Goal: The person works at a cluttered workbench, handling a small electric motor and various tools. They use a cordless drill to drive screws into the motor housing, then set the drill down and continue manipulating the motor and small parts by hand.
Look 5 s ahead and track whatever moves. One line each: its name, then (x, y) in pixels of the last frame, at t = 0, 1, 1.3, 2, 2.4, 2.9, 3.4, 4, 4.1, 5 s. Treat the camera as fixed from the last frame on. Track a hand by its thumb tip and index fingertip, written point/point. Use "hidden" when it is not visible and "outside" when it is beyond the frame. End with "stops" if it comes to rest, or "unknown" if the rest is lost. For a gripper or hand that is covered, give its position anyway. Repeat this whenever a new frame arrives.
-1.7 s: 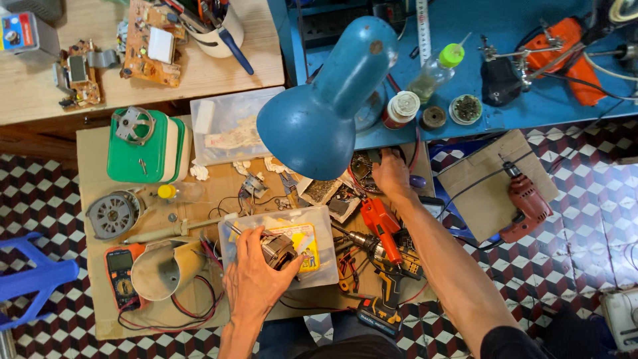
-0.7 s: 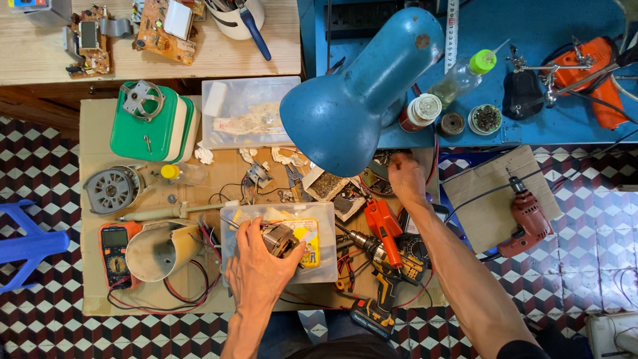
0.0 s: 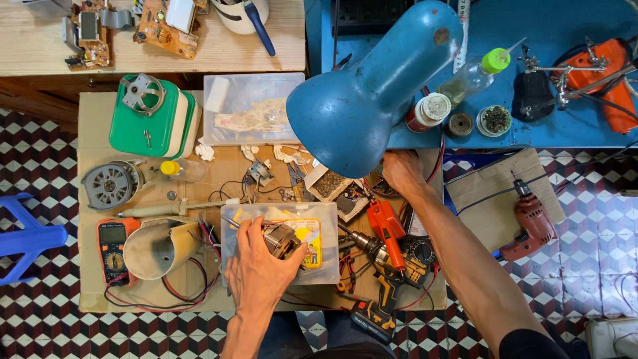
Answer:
right hand: (389, 162)/(380, 154) (400, 161)/(400, 154) (393, 165)/(392, 156) (394, 193)/(393, 189) (377, 152)/(376, 152) (384, 158)/(385, 153) (385, 149)/(383, 143) (384, 143)/(381, 139) (382, 139)/(380, 136) (403, 166)/(400, 167)

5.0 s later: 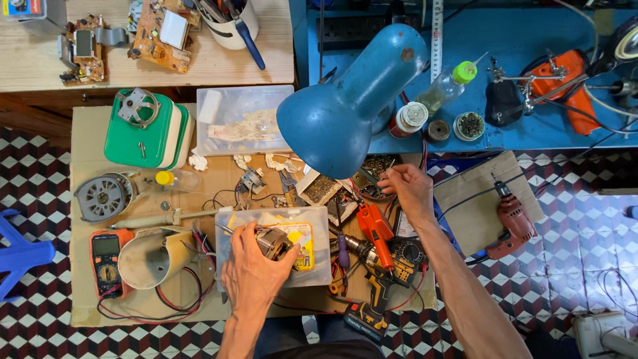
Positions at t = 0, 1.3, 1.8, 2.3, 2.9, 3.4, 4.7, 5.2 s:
round red tin of screws: (377, 176) (369, 172) (384, 173) (386, 171) (387, 188) (389, 229) (369, 265) (371, 262)
dark green flat bar: (369, 177) (369, 177) (369, 177) (369, 177) (369, 177) (369, 177) (389, 262) (377, 253)
left hand: (298, 248)/(251, 221) (298, 263)/(253, 210) (300, 262)/(252, 215) (296, 261)/(255, 219) (299, 262)/(254, 220) (358, 284)/(321, 236) (337, 287)/(346, 250) (336, 287)/(345, 252)
right hand: (391, 169)/(388, 170) (384, 184)/(388, 179) (402, 182)/(404, 183) (401, 182)/(400, 189) (406, 208)/(401, 213) (413, 263)/(407, 250) (386, 271)/(397, 256) (361, 278)/(357, 264)

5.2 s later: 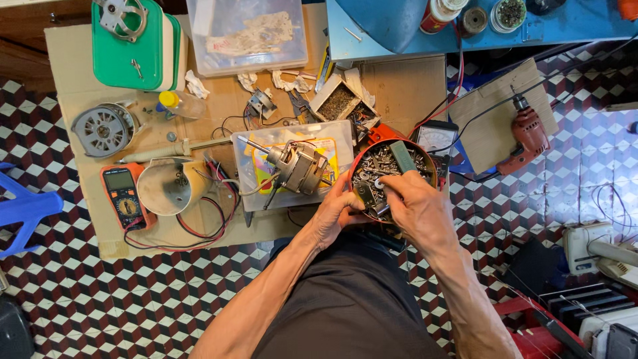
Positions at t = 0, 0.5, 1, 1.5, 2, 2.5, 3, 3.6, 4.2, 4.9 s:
round red tin of screws: (392, 179) (390, 178) (390, 180) (384, 184) (384, 183) (385, 181) (415, 121) (403, 84) (414, 81) (414, 81)
orange soldering gun: (385, 135) (385, 135) (385, 135) (385, 135) (385, 135) (385, 135) (385, 135) (385, 135) (397, 148) (405, 148)
small screw: hidden hidden hidden (395, 173) (402, 167) (416, 173) (493, 196) (473, 210) (463, 204) (388, 192)
dark green flat bar: (405, 162) (425, 64) stops
left hand: (359, 203)/(363, 172) (357, 202)/(362, 171) (358, 204)/(361, 172) (359, 203)/(361, 170) (359, 204)/(362, 170) (359, 202)/(363, 169) (392, 151)/(384, 131) (393, 105)/(380, 95) (415, 126)/(402, 105) (326, 181)/(280, 135)
right hand: (387, 190)/(381, 177) (378, 191)/(375, 177) (369, 188)/(367, 179) (413, 167)/(406, 166) (413, 165)/(405, 163) (427, 160)/(422, 161) (509, 184)/(502, 182) (487, 213)/(483, 208) (475, 203)/(471, 200) (390, 200)/(389, 195)

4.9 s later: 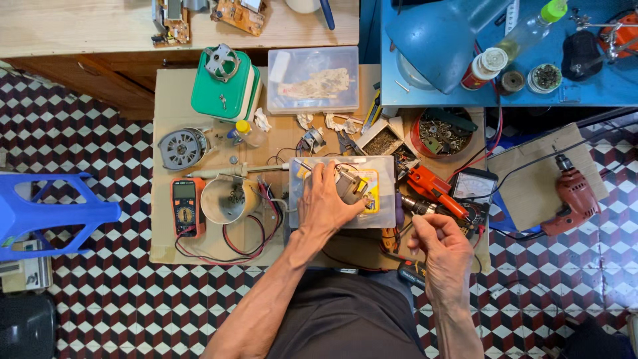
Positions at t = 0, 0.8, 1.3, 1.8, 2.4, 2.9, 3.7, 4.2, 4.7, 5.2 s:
small electric motor: (345, 185) (330, 211) (337, 211) (335, 214) (348, 216) (367, 213) (342, 200) (338, 200) (323, 185) (324, 183)
yellow and black cordless drill: (419, 261) (419, 261) (419, 261) (419, 261) (419, 261) (440, 235) (455, 285) (450, 333) (428, 301) (423, 295)
small screw: (419, 214) (356, 195) (363, 197) hidden hidden hidden hidden hidden hidden hidden
left hand: (365, 202)/(331, 161) (327, 220)/(324, 187) (339, 225)/(323, 186) (341, 232)/(326, 187) (346, 212)/(352, 194) (379, 232)/(358, 187) (360, 221)/(331, 174) (356, 220)/(327, 172) (344, 202)/(311, 158) (340, 198)/(316, 161)
right hand: (420, 221)/(419, 217) (365, 200)/(365, 191) (369, 203)/(369, 193) (356, 201)/(362, 181) (355, 193)/(352, 188) (452, 245)/(462, 244) (432, 288)/(442, 296) (420, 331)/(437, 304) (400, 305)/(409, 280) (392, 295)/(400, 273)

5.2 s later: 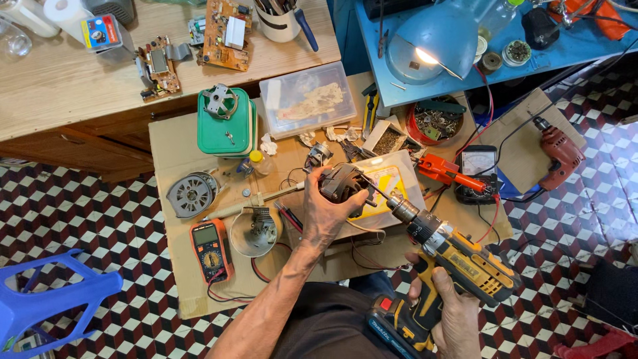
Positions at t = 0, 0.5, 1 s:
left hand: (364, 195)/(329, 169) (358, 191)/(339, 172) (358, 193)/(342, 175)

